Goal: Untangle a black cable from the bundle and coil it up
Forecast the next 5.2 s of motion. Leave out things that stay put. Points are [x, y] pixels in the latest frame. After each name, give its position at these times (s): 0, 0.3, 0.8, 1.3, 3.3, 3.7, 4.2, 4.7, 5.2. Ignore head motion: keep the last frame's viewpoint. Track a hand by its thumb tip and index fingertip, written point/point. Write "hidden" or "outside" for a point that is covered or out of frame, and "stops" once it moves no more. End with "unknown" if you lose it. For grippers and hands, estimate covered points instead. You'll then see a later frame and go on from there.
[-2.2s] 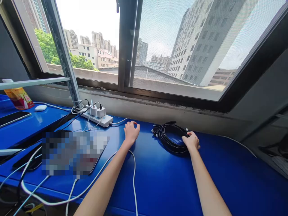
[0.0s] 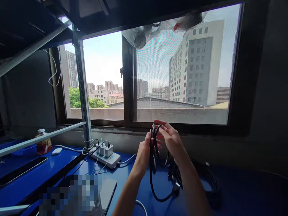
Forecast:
black HDMI cable: [154, 155] [151, 159] [144, 153] [145, 150] [149, 136] [150, 138] [141, 147] [141, 151] [142, 165]
left hand: [149, 131]/[162, 146] [155, 125]/[164, 139] [148, 130]/[160, 132] [146, 123]/[156, 133] [130, 119]/[138, 134] [133, 121]/[137, 136] [137, 122]/[140, 130] [132, 121]/[138, 127] [128, 124]/[136, 128]
right hand: [157, 127]/[151, 122] [153, 128]/[152, 125] [142, 134]/[142, 144] [150, 126]/[151, 131] unknown

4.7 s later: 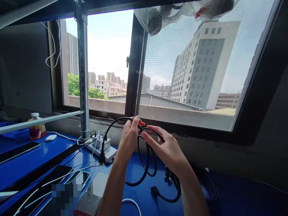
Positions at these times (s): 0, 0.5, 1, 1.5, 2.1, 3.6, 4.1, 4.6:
black HDMI cable: [143, 150] [143, 165] [142, 147] [153, 138] [154, 138] [162, 137] [163, 128] [167, 119]
left hand: [137, 116]/[143, 124] [131, 118]/[141, 125] [135, 111]/[137, 124] [141, 114]/[145, 126] [136, 119]/[138, 111] [145, 122]/[147, 134] [165, 142]/[165, 163] [155, 131]/[159, 129]
right hand: [143, 133]/[145, 126] [139, 145]/[146, 157] [139, 135]/[138, 123] [159, 127]/[157, 119] [157, 127]/[157, 120] unknown

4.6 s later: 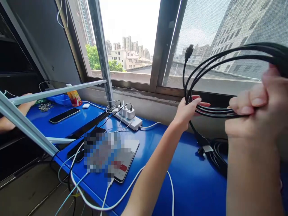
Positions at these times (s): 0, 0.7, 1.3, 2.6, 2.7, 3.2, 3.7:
black HDMI cable: [227, 81] [201, 100] [202, 104] [196, 110] [198, 107] [189, 117] [177, 126]
left hand: [197, 100]/[203, 97] [184, 90]/[185, 89] [204, 80]/[184, 97] [176, 85]/[181, 102] [176, 84]/[178, 102] [179, 93]/[170, 106] [174, 120]/[170, 121]

